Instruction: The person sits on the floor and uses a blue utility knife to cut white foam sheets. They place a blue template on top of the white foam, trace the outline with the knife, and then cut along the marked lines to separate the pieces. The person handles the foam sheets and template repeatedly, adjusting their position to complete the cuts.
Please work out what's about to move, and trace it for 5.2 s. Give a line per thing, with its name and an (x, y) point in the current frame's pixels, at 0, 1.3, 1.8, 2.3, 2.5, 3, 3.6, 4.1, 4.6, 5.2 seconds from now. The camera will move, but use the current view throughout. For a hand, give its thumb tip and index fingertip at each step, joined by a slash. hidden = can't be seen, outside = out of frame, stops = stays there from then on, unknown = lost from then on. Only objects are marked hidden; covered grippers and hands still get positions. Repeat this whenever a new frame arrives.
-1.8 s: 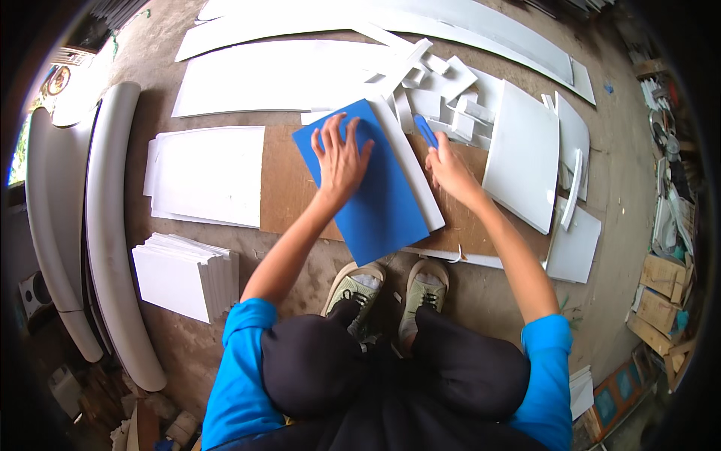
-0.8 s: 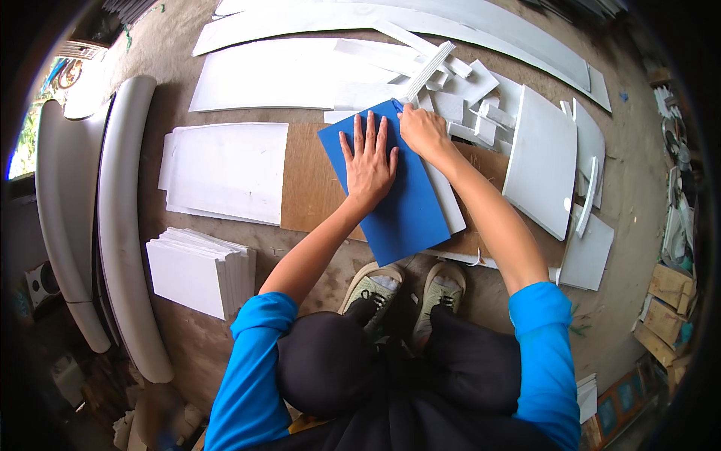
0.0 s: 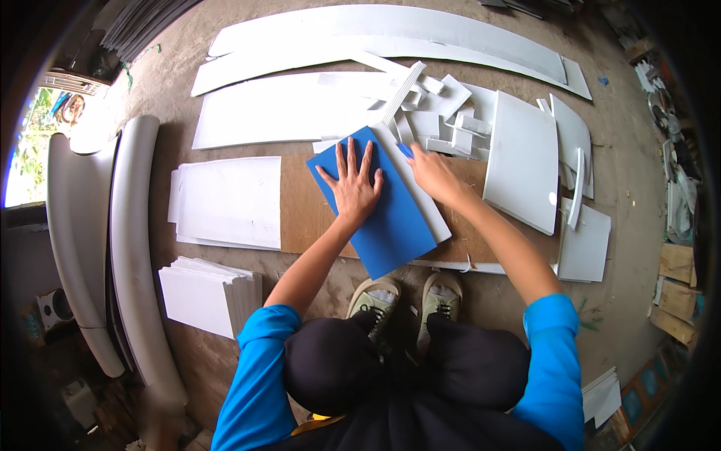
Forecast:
blue utility knife: (407, 152) (375, 132) (436, 234) (377, 132) (376, 134) (437, 239) (376, 133) (430, 227) (439, 250) (442, 257)
left hand: (380, 171)/(370, 144) (393, 208)/(365, 147) unknown
right hand: (408, 159)/(415, 156) (375, 136)/(384, 136) (440, 242)/(446, 240) (380, 137)/(389, 136) (377, 138)/(385, 139) (442, 249)/(449, 247) (376, 136)/(386, 136) (435, 235)/(441, 234) (443, 259)/(449, 259) (446, 267)/(452, 266)

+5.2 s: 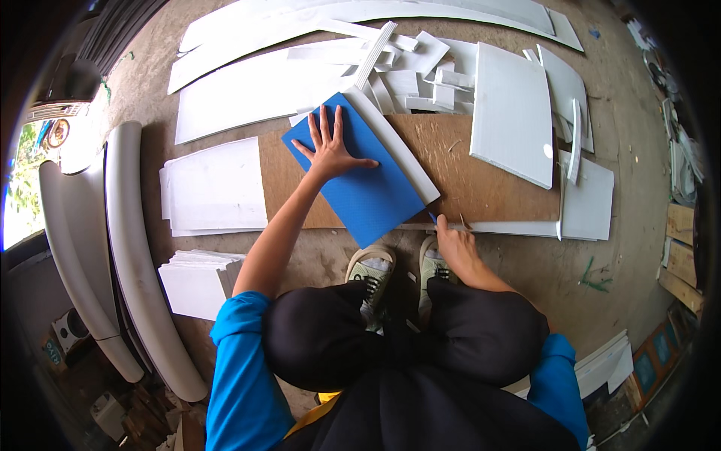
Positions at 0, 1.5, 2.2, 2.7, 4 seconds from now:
blue utility knife: (434, 219) (425, 200) (380, 111) (348, 98) (353, 99)
right hand: (439, 229)/(445, 227) (430, 209)/(437, 207) (386, 117)/(395, 116) (358, 105)/(364, 102) (356, 102)/(365, 101)

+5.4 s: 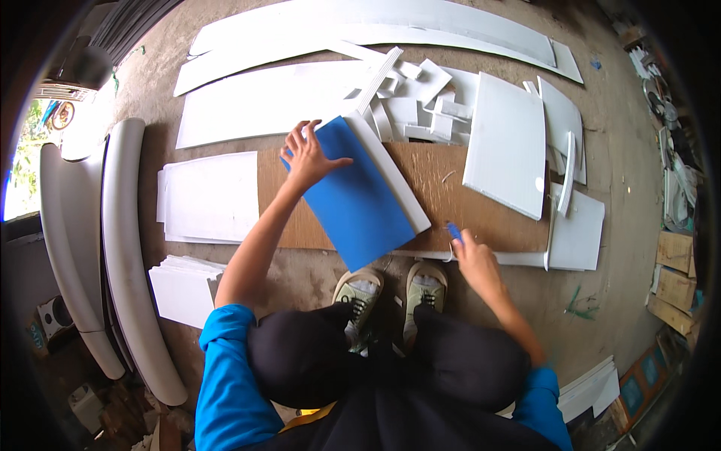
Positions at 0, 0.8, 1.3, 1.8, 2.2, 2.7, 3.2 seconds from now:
blue utility knife: (455, 233) (422, 105) (442, 154) (452, 135) (472, 131) (604, 108) (492, 119)
blue rectangular template: (349, 194) (349, 200) (329, 309) (354, 259) (391, 245) (314, 159) (246, 206)
stack of white foam sheets: (391, 173) (404, 190) (409, 266) (423, 219) (449, 200) (518, 85) (391, 216)
left hand: (350, 167)/(316, 122) (338, 177)/(341, 125) (325, 276)/(311, 205) (362, 200)/(327, 126) (367, 173)/(316, 109) (249, 142)/(234, 144) (355, 130)/(321, 78)
right hand: (456, 242)/(463, 241) (389, 136)/(406, 110) (415, 180)/(416, 139) (403, 144)/(427, 125) (421, 142)/(455, 119) (583, 80)/(596, 89) (448, 119)/(473, 106)

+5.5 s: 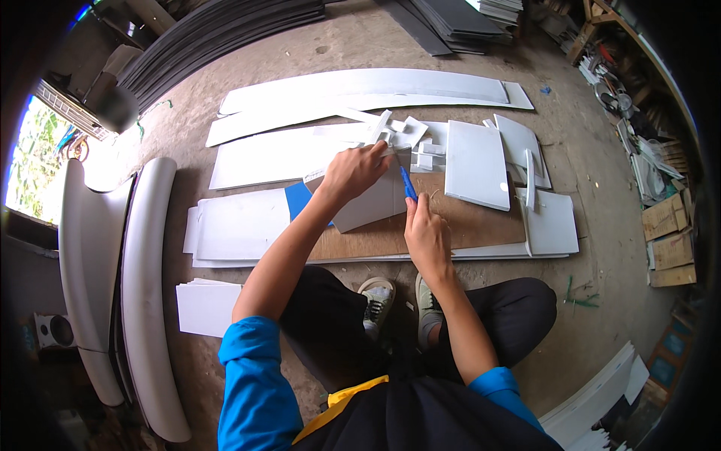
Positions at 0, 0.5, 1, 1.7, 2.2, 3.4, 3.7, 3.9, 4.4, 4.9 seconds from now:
left hand: (389, 159)/(378, 153) (387, 161)/(378, 150) (389, 165)/(377, 153) (391, 170)/(381, 157) (392, 173)/(382, 162) (397, 161)/(388, 150) (393, 153)/(387, 146) (396, 158)/(392, 148) (403, 165)/(392, 155) (406, 168)/(394, 161)
right hand: (410, 201)/(419, 207) (406, 203)/(418, 206) (406, 199)/(417, 199) (405, 197)/(417, 203) (402, 192)/(415, 196) (402, 188)/(412, 192) (404, 195)/(415, 200) stops

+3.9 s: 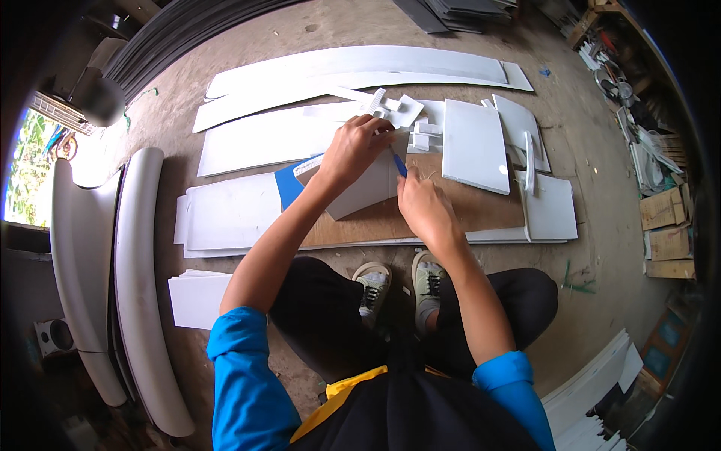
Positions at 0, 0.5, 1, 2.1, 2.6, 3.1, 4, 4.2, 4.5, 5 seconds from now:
left hand: (391, 140)/(387, 129) (398, 147)/(387, 137) (401, 151)/(389, 143) (396, 143)/(381, 135) (400, 153)/(384, 145) (404, 159)/(385, 150) (402, 157)/(387, 141) (401, 157)/(388, 141) (402, 154)/(385, 145) (397, 148)/(382, 136)

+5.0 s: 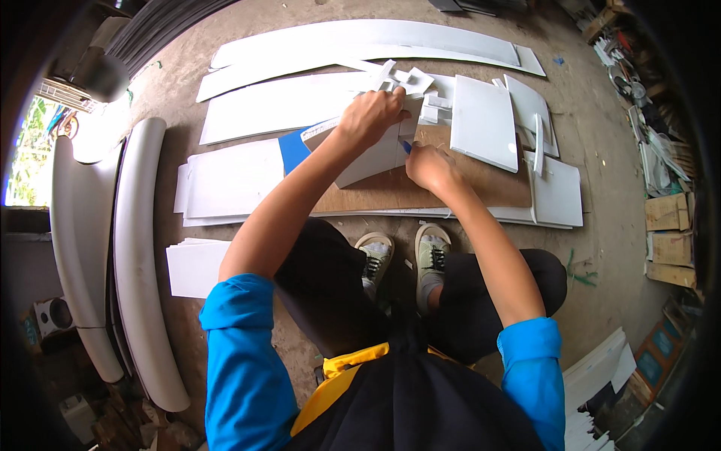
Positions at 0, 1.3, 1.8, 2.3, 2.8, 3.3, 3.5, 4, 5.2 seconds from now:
blue utility knife: (408, 148) (403, 156) (405, 165) (405, 173) (405, 183) (418, 164) (422, 167) (420, 178) (557, 84)
stack of white foam sheets: (368, 152) (374, 154) (378, 154) (374, 157) (378, 155) (403, 135) (403, 135) (399, 134) (440, 90)
left hand: (408, 116)/(392, 102) (409, 119)/(397, 105) (414, 121)/(401, 103) (412, 124)/(399, 108) (416, 124)/(404, 107) (442, 117)/(431, 95) (441, 113)/(427, 94) (438, 105)/(425, 85) (368, 81)/(362, 64)
right hand: (414, 154)/(418, 156) (408, 163)/(410, 157) (408, 170)/(413, 165) (408, 183)/(409, 178) (406, 191)/(413, 185) (417, 170)/(425, 168) (420, 173)/(428, 170) (417, 186)/(426, 180) (534, 68)/(548, 67)

